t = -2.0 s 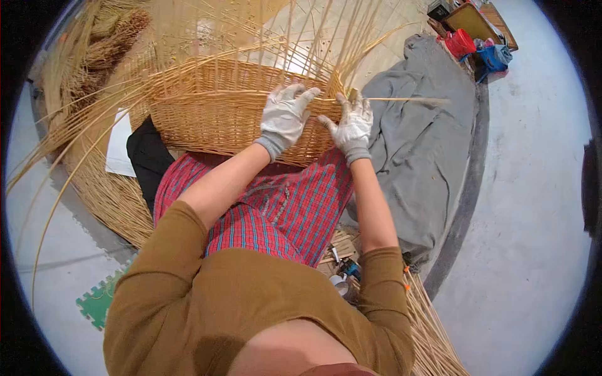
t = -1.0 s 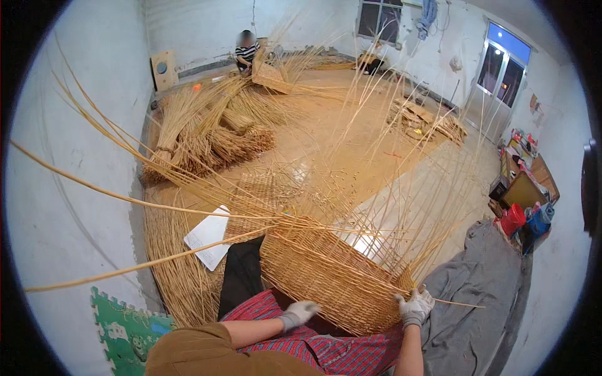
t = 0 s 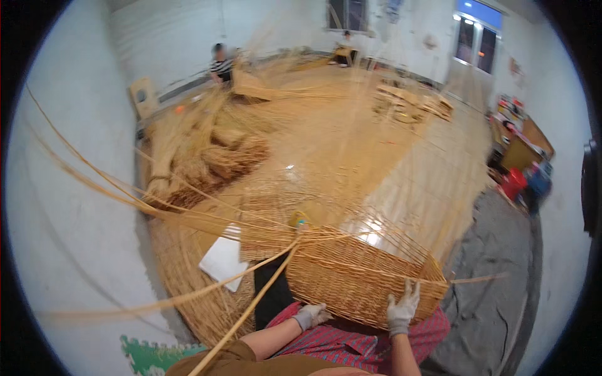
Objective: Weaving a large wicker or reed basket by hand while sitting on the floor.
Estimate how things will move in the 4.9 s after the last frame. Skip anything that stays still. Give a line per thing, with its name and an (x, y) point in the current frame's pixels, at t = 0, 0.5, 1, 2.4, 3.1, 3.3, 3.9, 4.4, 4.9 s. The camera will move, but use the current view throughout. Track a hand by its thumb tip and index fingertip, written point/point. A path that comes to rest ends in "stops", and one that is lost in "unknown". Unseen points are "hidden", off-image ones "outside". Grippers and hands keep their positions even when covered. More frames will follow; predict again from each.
long wicker strand: hidden hidden hidden (241, 319) (367, 264) (380, 263) (371, 242) (374, 228) (391, 261)
left hand: (324, 303)/(325, 307) (305, 337)/(290, 314) unknown
right hand: (389, 297)/(403, 282) (340, 307)/(343, 298) (340, 313)/(344, 303) (247, 325)/(250, 314) (360, 268)/(361, 265) (364, 262)/(365, 259) (360, 254)/(371, 242) (366, 240)/(372, 225) (373, 271)/(372, 268)

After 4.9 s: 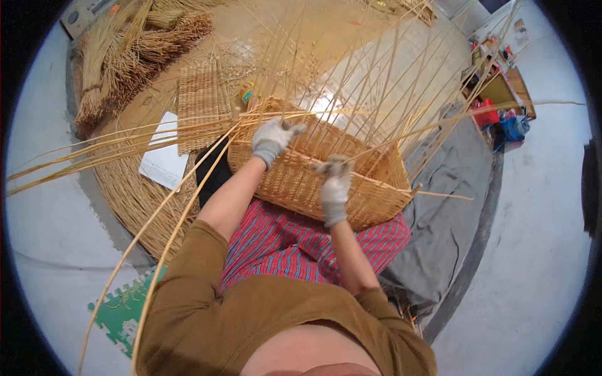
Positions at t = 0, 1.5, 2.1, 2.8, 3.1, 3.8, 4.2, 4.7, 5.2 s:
large wicker basket: (322, 167) (313, 170) (318, 170) (309, 170) (326, 169) (316, 165) (320, 169) (315, 167) (328, 166)
long wicker strand: (356, 156) (421, 169) (433, 159) (424, 203) (444, 215) stops
long wicker strand: hidden hidden hidden hidden hidden (263, 104) (271, 59) (315, 123) (350, 165)
left hand: (297, 130)/(287, 123) (352, 168)/(350, 167) (386, 177)/(379, 171) (387, 182)/(382, 170) (250, 146)/(227, 139) (227, 148)/(225, 133) (234, 154)/(237, 133) (227, 151)/(227, 139) (262, 156)/(258, 131)
right hand: (331, 162)/(330, 159) (402, 165)/(410, 155) (414, 177)/(418, 168) (393, 178)/(395, 171) (339, 191)/(338, 186) (259, 103)/(293, 119) (267, 63)/(275, 61) (299, 132)/(287, 135) (333, 158)/(333, 156)

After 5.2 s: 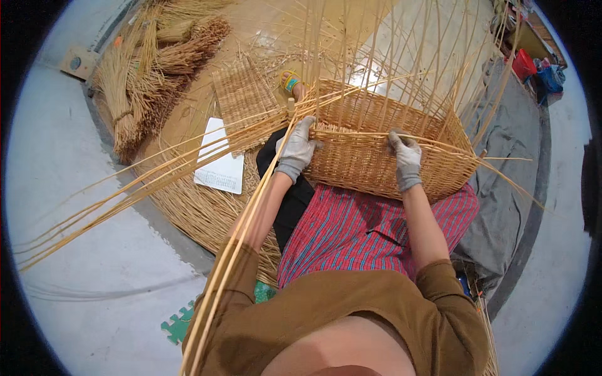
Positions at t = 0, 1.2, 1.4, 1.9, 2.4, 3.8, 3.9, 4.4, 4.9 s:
large wicker basket: (388, 143) (384, 142) (384, 141) (386, 141) (381, 141) (387, 149) (389, 149) (398, 151) (396, 149)
long wicker strand: (409, 138) (421, 129) (410, 139) (411, 94) (439, 139) (478, 169) (483, 175) (492, 139) (480, 162)
left hand: (318, 144)/(309, 119) (330, 125)/(319, 124) (336, 122)/(317, 128) (369, 128)/(360, 134) (377, 120)/(358, 111) (428, 144)/(425, 139) (425, 139)/(423, 126) (461, 152)/(456, 151) (459, 165)/(468, 143)
right hand: (391, 134)/(391, 131) (401, 129)/(399, 121) (391, 133)/(386, 132) (392, 104)/(397, 93) (417, 142)/(416, 135) (472, 160)/(472, 158) (484, 178)/(487, 174) (499, 128)/(506, 121) (487, 170)/(498, 163)

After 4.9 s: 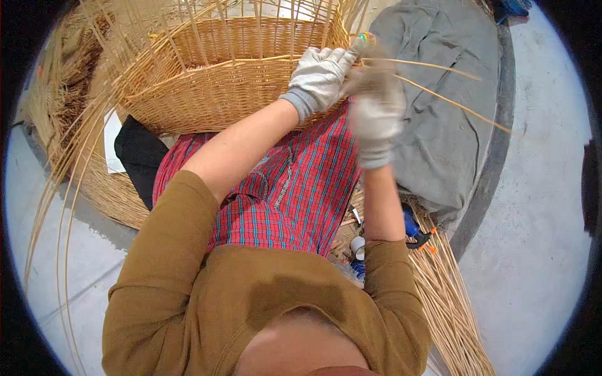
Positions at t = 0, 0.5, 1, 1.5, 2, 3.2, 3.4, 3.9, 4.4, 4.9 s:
large wicker basket: (237, 77) (236, 77) (228, 82) (238, 73) (247, 77) (228, 69) (217, 65) (183, 79) (191, 71) (204, 68)
long wicker strand: (367, 64) (346, 10) hidden hidden hidden hidden hidden hidden hidden hidden
long wicker strand: hidden hidden hidden hidden hidden (119, 152) (125, 154) (162, 124) (252, 45) (143, 25)
left hand: (349, 76)/(357, 43) (354, 14)/outside (301, 80)/(315, 40) (303, 64)/(314, 35) (216, 111)/(217, 93) (145, 91)/(151, 78) (141, 86)/(146, 76) (90, 114)/(92, 103) (161, 84)/(146, 78) (165, 87)/(154, 81)
right hand: (387, 75)/(402, 62) (334, 52)/(355, 50) (326, 66)/(353, 39) (326, 57)/(361, 42) (346, 77)/(375, 58) (109, 145)/(125, 134) (117, 148)/(128, 139) (161, 147)/(172, 147) (229, 57)/(226, 52) (138, 46)/(136, 38)

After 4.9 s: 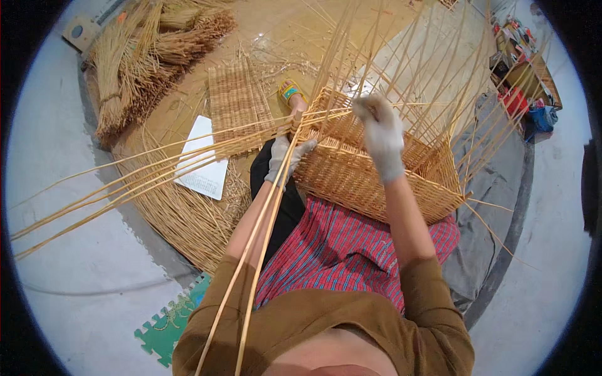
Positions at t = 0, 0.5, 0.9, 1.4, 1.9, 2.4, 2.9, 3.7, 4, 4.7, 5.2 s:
large wicker basket: (376, 160) (374, 163) (378, 163) (387, 165) (387, 166) (386, 171) (383, 174) (389, 175) (392, 179) (382, 176) (390, 172)
long wicker strand: (372, 99) (404, 128) (415, 178) (429, 182) (440, 191) (449, 201) (462, 150) (477, 217) (486, 226) hidden hidden
long wicker strand: hidden hidden hidden hidden hidden hidden hidden hidden hidden (278, 187) (413, 164)
left hand: (316, 147)/(298, 131) (308, 143)/(300, 131) (341, 143)/(337, 133) (361, 152)/(359, 145) (375, 145)/(368, 130) (381, 165)/(376, 160) (407, 168)/(397, 167) (437, 183)/(429, 180) (387, 185)/(383, 170) (296, 160)/(291, 141) (323, 152)/(327, 139)
right hand: (356, 111)/(355, 101) (393, 127)/(411, 113) (395, 169)/(398, 167) (408, 173)/(403, 163) (423, 178)/(423, 176) (436, 187)/(441, 177) (453, 151)/(467, 141) (473, 199)/(473, 193) (442, 202)/(459, 189) (272, 223)/(251, 220) (395, 155)/(398, 152)

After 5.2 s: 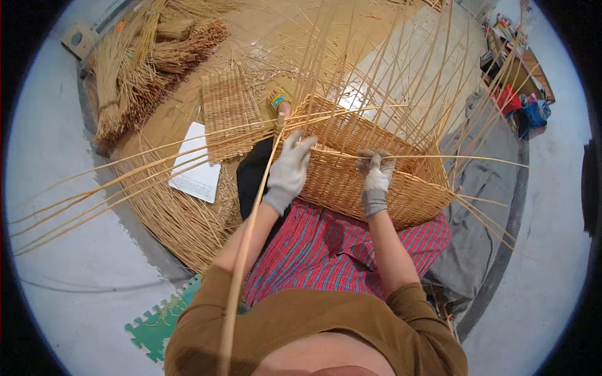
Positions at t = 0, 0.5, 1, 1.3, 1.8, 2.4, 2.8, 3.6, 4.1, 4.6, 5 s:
long wicker strand: (393, 157) (389, 155) (415, 176) (383, 105) (409, 181) (405, 60) (423, 69) (414, 178) (421, 120) (445, 160) (465, 208)
left hand: (301, 150)/(304, 137) (315, 141)/(317, 139) (329, 128)/(318, 127) (350, 150)/(341, 149) (362, 144)/(339, 126) (390, 62)/(392, 55) (397, 69)/(394, 70) (387, 134)/(381, 123) (383, 159)/(372, 164) (405, 168)/(399, 164) (417, 185)/(432, 163)
right hand: (374, 149)/(378, 146) (371, 147)/(372, 135) (397, 165)/(404, 162) (378, 119)/(388, 99) (403, 177)/(398, 170) (411, 50)/(413, 44) (414, 69)/(426, 64) (398, 188)/(398, 181) (414, 134)/(431, 116) (442, 165)/(451, 158) (464, 201)/(464, 200)

